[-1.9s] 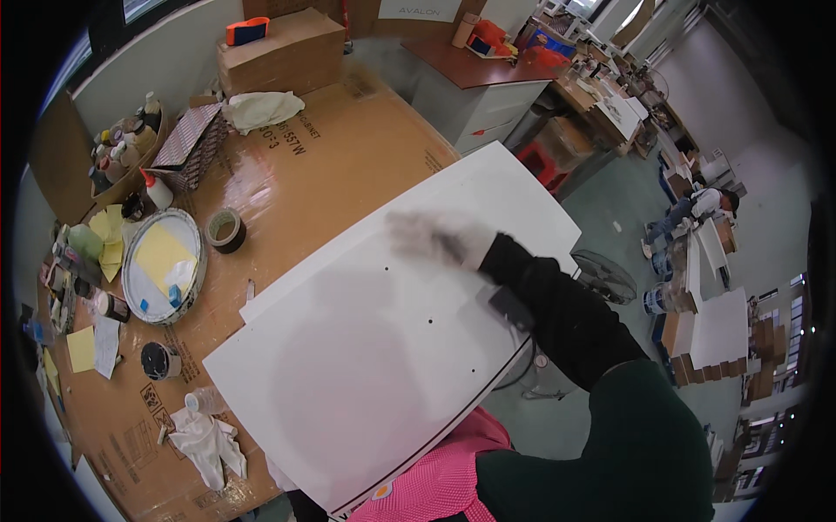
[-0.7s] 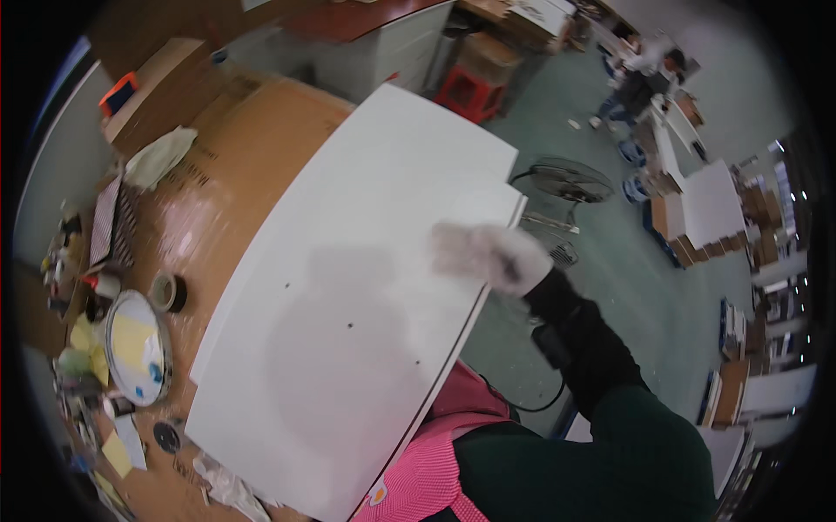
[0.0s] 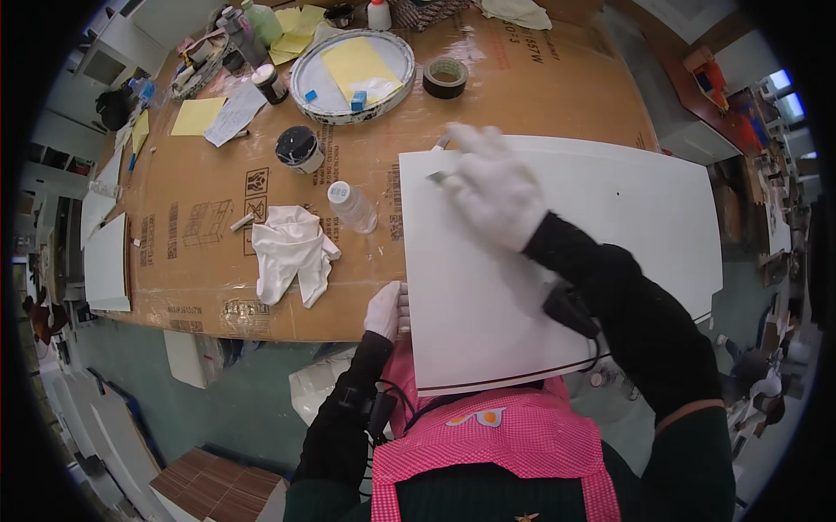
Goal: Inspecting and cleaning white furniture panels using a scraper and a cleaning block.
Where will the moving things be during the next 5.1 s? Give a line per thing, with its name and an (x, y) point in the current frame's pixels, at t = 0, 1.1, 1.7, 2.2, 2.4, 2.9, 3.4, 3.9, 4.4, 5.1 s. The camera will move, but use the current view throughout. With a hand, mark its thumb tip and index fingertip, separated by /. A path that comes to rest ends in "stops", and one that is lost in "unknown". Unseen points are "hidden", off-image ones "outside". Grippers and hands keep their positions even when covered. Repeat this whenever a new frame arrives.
black-handled scraper blade: (444, 180) (599, 297) (406, 358) (628, 309) (688, 293) (618, 311) (470, 306) (377, 240) stops
blue and white cleaning block: (358, 100) (358, 100) (358, 100) (358, 100) (358, 100) (358, 100) (358, 100) (358, 100) (361, 105) (433, 165)
left hand: (396, 283)/(409, 289) (358, 311)/(393, 307) (406, 329)/(412, 310) (381, 332)/(361, 296) (367, 320)/(354, 297) (391, 325)/(397, 310) (309, 284)/(331, 283) (321, 252)/(298, 235) (330, 261)/(305, 243) (328, 254)/(304, 237)
right hand: (466, 179)/(469, 170) (585, 325)/(581, 310) (460, 390)/(453, 372) (653, 330)/(658, 318) (700, 306)/(704, 298) (643, 320)/(649, 296) (414, 324)/(406, 297) (395, 26)/(404, 20) (372, 95)/(354, 100) (456, 134)/(422, 150)

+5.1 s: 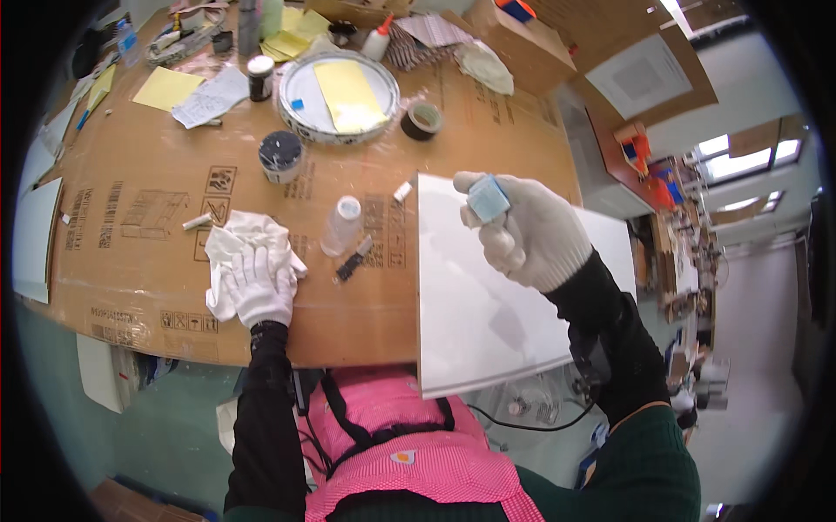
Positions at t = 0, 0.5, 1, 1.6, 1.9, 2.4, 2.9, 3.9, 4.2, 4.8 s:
blue and white cleaning block: (487, 198) (444, 415) (431, 418) (429, 425) (429, 425) (436, 409) (435, 408) (583, 297) (499, 38) (350, 114)
right hand: (497, 178)/(460, 183) (442, 425)/(447, 403) (435, 432)/(430, 410) (433, 436)/(426, 417) (430, 434)/(425, 413) (434, 423)/(432, 395) (429, 422)/(430, 393) (575, 317)/(568, 283) (555, 55)/(544, 44) (342, 119)/(358, 107)

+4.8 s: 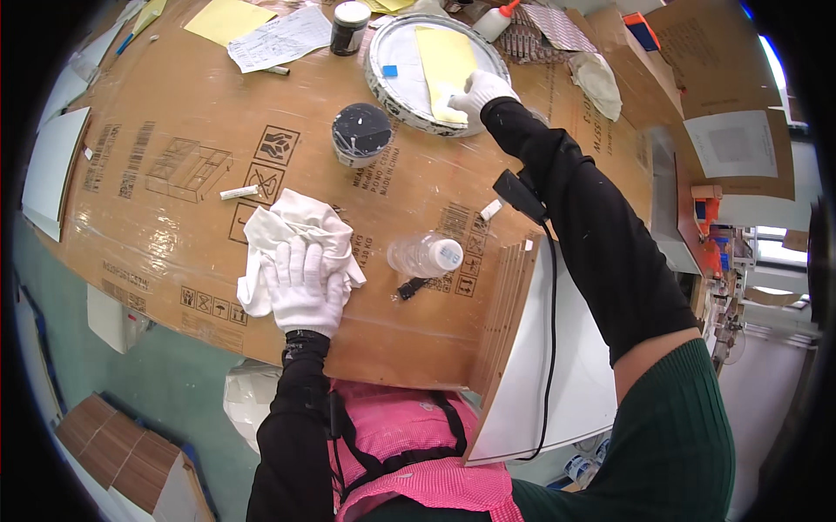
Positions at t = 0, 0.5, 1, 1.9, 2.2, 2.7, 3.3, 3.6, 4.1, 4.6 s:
white panel with three holes and a groove: (568, 365) (568, 365) (568, 365) (618, 359) (623, 365) (653, 331) (637, 193) (615, 203) (608, 192) (608, 192)
left hand: (332, 275)/(312, 243) (341, 268)/(325, 236) (405, 318)/(400, 266) (488, 497)/(465, 490) (642, 351)/(633, 334) (606, 204)/(568, 195) (521, 142)/(524, 122) (509, 147)/(501, 150) (636, 192)/(611, 179) (528, 408)/(519, 342)
right hand: (446, 103)/(466, 94) (537, 113)/(539, 110) (554, 474)/(536, 482) (555, 482)/(550, 457) (564, 472)/(560, 455) (645, 419)/(635, 422) (680, 235)/(678, 241) (652, 237)/(648, 239) (703, 273)/(700, 270) (634, 300)/(658, 283)

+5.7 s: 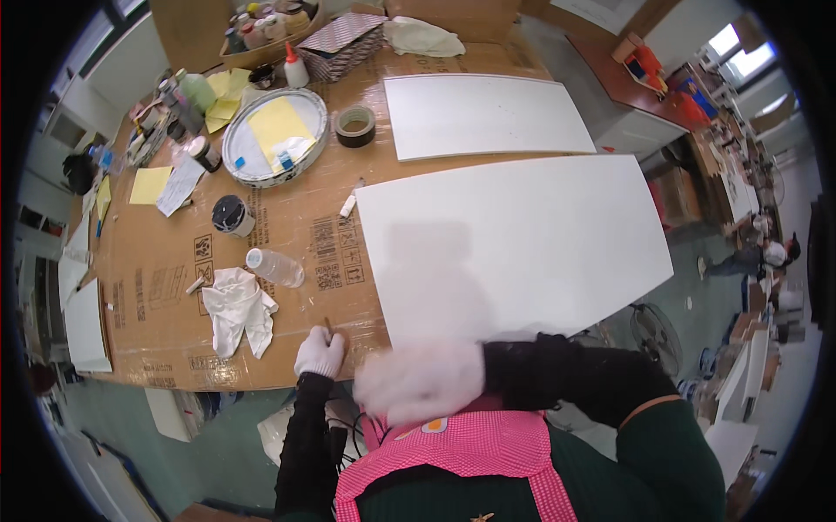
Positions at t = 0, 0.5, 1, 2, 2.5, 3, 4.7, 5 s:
black-handled scraper blade: (328, 330) (301, 335) (466, 324) (442, 313) (434, 200) hidden hidden (685, 249)
left hand: (336, 336)/(325, 344) (277, 313)/(292, 308) (442, 309)/(444, 308) (420, 310)/(426, 306) (429, 284)/(420, 265) (468, 329)/(475, 313) (463, 323)/(468, 311) (471, 333)/(482, 313)
right hand: (400, 378)/(387, 349) (411, 390)/(393, 363) (677, 251)/(687, 249) (607, 198)/(615, 182) (422, 213)/(419, 211) (420, 194)/(415, 185) (572, 296)/(566, 272) (677, 253)/(675, 247)

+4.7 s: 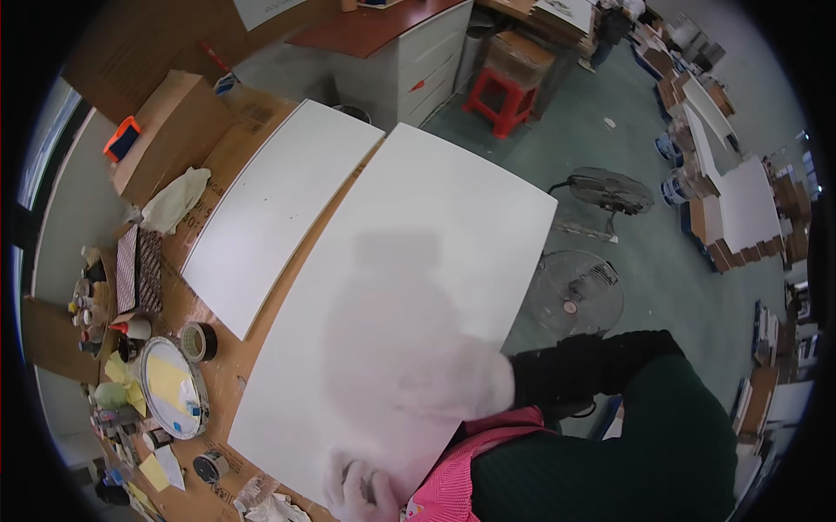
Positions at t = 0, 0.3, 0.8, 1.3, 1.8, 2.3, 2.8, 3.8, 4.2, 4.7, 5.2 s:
black-handled scraper blade: hidden (541, 159) (573, 188) (580, 188) (552, 228) (550, 231) (552, 231) (481, 307) (499, 280) (531, 210) (586, 193)
right hand: (425, 399)/(401, 384) (540, 164)/(534, 157) (570, 187)/(569, 183) (578, 193)/(576, 180) (555, 234)/(546, 215) (554, 238)/(546, 224) (555, 238)/(547, 225) (498, 312)/(483, 299) (512, 290)/(499, 276) (537, 221)/(529, 206) (587, 196)/(584, 188)

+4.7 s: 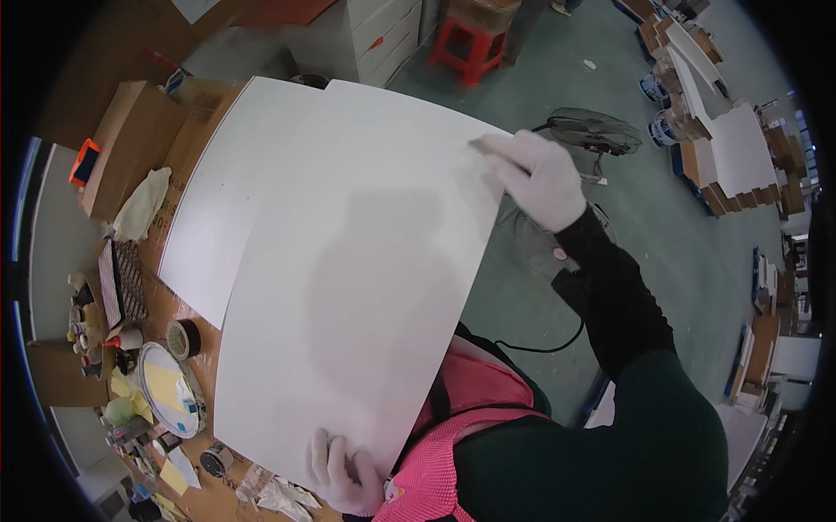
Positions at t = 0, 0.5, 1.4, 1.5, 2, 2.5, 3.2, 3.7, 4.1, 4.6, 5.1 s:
black-handled scraper blade: (489, 150) (558, 128) (543, 126) (530, 142) (526, 151) (541, 144) (540, 146) (526, 155) (526, 146) (548, 123) hidden
right hand: (497, 161)/(487, 146) (560, 132)/(556, 123) (540, 127)/(541, 115) (529, 145)/(526, 129) (524, 151)/(516, 138) (536, 144)/(532, 132) (541, 148)/(535, 136) (536, 162)/(531, 150) (532, 152)/(529, 143) (549, 123)/(548, 119) (449, 306)/(432, 296)

